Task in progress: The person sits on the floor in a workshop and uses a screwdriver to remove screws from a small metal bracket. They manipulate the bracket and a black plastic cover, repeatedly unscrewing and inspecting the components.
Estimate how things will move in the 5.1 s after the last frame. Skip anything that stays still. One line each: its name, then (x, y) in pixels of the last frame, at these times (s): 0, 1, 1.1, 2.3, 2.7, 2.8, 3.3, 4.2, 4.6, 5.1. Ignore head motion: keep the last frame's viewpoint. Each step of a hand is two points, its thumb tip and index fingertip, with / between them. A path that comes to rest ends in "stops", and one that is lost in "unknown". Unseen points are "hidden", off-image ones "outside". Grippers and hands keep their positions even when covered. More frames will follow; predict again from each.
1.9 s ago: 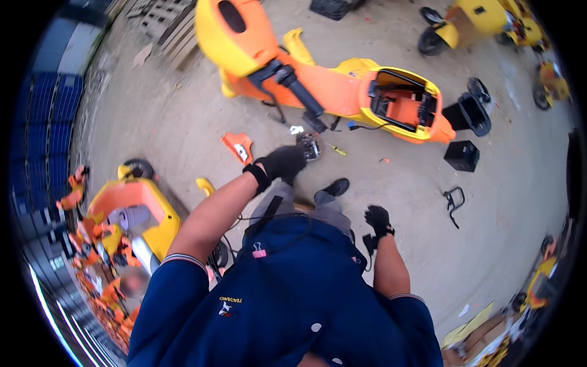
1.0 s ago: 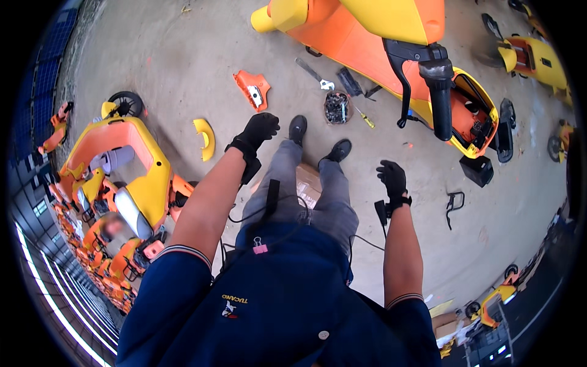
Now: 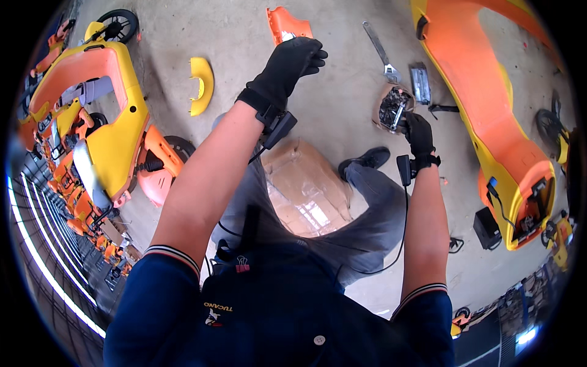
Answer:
brown bag of screws: (393, 108) (399, 108) (399, 107) (366, 90) stops
orange plastic panel: (288, 25) (288, 25) (288, 25) (292, 38) (291, 38) (288, 38) (318, 49) (360, 96) (360, 87) (350, 63)
white bracket with black cover: (292, 49) (292, 49) (292, 49) (290, 38) (288, 44) (284, 44) (303, 50) (342, 74) (337, 66) (316, 54)
left hand: (315, 44)/(322, 48) (357, 91)/(355, 86) (354, 91)/(352, 86) (295, 39)/(286, 43) (289, 46)/(271, 49) (277, 48)/(272, 48) (289, 47)/(292, 47) (336, 60)/(332, 59) (332, 53)/(330, 55) (305, 42)/(306, 44)
right hand: (405, 120)/(402, 117) (389, 113)/(396, 100) (389, 113)/(396, 99) (398, 127)/(397, 133) (362, 142)/(373, 132) (358, 138)/(366, 132) (366, 110)/(368, 107) (370, 123)/(371, 123) (401, 133)/(402, 135) (410, 139)/(421, 136)

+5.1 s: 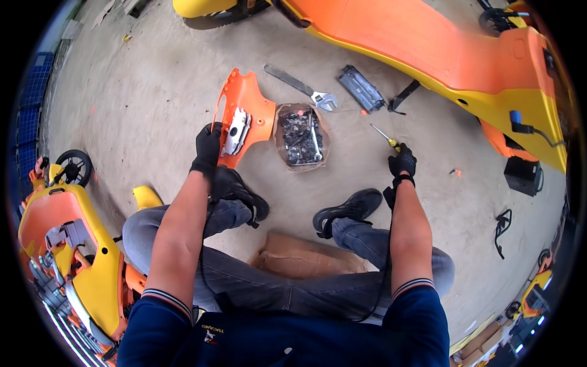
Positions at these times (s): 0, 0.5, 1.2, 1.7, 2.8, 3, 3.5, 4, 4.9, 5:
orange plastic panel: (242, 117) (231, 118) (193, 131) stops
yellow-handled screwdriver: (392, 142) (390, 151) (355, 154) (344, 200) (334, 178) (339, 171) (345, 169) stops
white bracket with black cover: (237, 131) (235, 136) (239, 128) (241, 129) (234, 144) (239, 149) (244, 149) (244, 151) (257, 150) (258, 148)
left hand: (219, 125)/(222, 126) (221, 136)/(220, 133) (248, 146)/(238, 136) (246, 140)/(239, 138) (220, 104)/(256, 111) (221, 109)/(265, 113) (224, 110)/(269, 109) (229, 122)/(261, 114) (252, 137)/(254, 113) (250, 134)/(252, 112)
right hand: (391, 158)/(400, 147) (387, 162)/(396, 163) (370, 170)/(372, 165) (379, 209)/(377, 191) (376, 185)/(378, 157) (389, 174)/(389, 150) (404, 166)/(399, 149) (406, 164)/(401, 150) stops

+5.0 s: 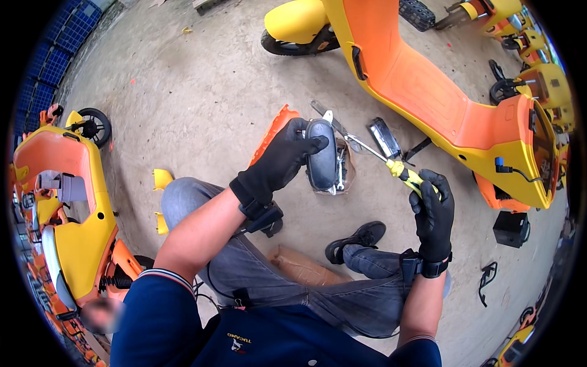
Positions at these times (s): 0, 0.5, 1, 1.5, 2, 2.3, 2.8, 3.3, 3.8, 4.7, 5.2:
white bracket with black cover: (321, 154) (317, 160) (313, 160) (319, 158) (320, 156) (320, 155) (325, 146) stops
left hand: (322, 140)/(321, 127) (327, 143)/(331, 131) (312, 129)/(326, 130) (332, 139)/(336, 119) (330, 136)/(339, 124) (332, 137)/(340, 123) (337, 151)/(339, 123) (334, 156)/(337, 119) (337, 156)/(339, 121) stops
right hand: (425, 183)/(421, 175) (423, 184)/(418, 175) (422, 184)/(417, 174) (424, 183)/(419, 174) (426, 182)/(420, 175) (426, 182)/(420, 174) (428, 179)/(413, 175) (422, 184)/(401, 191) (421, 182)/(412, 172) (427, 181)/(410, 178) (424, 180)/(408, 176)

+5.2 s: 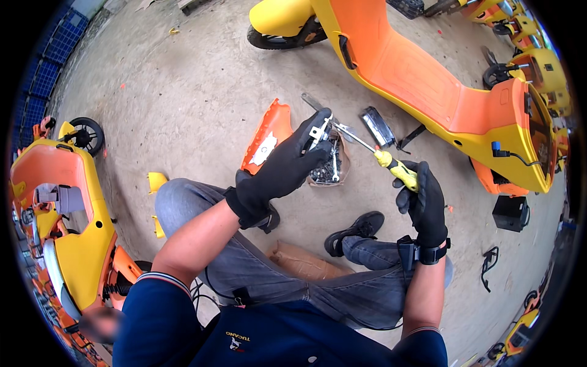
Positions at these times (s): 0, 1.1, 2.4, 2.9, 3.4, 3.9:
right hand: (420, 168)/(404, 164) (425, 166)/(405, 161) (431, 166)/(415, 158) (428, 167)/(416, 158) (424, 167)/(411, 161) (421, 170)/(411, 159)

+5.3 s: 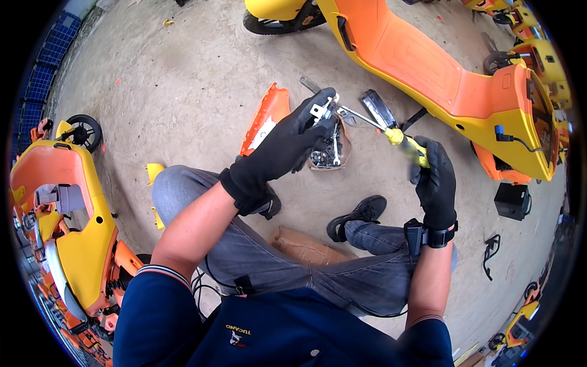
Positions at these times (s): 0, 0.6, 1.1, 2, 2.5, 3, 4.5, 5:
yellow-handled screwdriver: (394, 137) (426, 121) (417, 146) (396, 149) (374, 151) (346, 174) (308, 147) (302, 132)
white bracket with black cover: (320, 118) (323, 137) (343, 165) (340, 158) (306, 115) (282, 91) (218, 82) (195, 89)
left hand: (331, 124)/(331, 97) (326, 116)/(341, 107) (354, 168)/(360, 147) (350, 162)/(353, 145) (301, 99)/(319, 99) (275, 84)/(293, 74) (188, 59)/(221, 43) (159, 75)/(194, 54)
right hand: (429, 148)/(418, 141) (452, 144)/(431, 136) (386, 165)/(387, 152) (372, 162)/(372, 158) (360, 169)/(364, 169) (353, 190)/(356, 185) (304, 163)/(307, 165) (291, 146)/(292, 147)

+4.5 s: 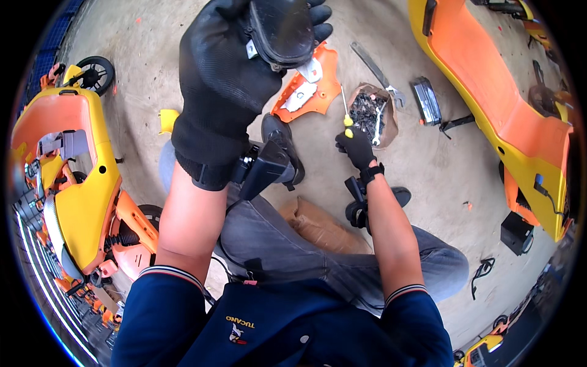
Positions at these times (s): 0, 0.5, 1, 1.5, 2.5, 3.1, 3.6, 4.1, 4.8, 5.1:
orange plastic panel: (310, 88) (310, 88) (322, 79) (328, 94) (340, 90) (327, 122) stops
yellow-handled screwdriver: (348, 119) (344, 102) (338, 106) (334, 126) (345, 106) (348, 140) (423, 140) (432, 151) (431, 156) (429, 156)
white bracket with black cover: (282, 29) (245, 33) (233, 36) (246, 41) (262, 43) (306, 57) (329, 81) (331, 113) (354, 124) (355, 124)
left hand: outside (192, 7)/outside (180, 14)/outside (189, 11)/outside (206, 5)/outside (275, 13)/(313, 18) (314, 58)/(343, 63) (315, 82)/(347, 90) (354, 99)/(369, 108) (354, 98)/(369, 116)
right hand: (340, 136)/(342, 138) (329, 113)/(329, 114) (325, 117)/(323, 113) (318, 137)/(321, 135) (334, 122)/(340, 117) (343, 157)/(345, 152) (426, 169)/(431, 147) (468, 174)/(467, 160) (460, 182)/(460, 167) (459, 182)/(458, 167)

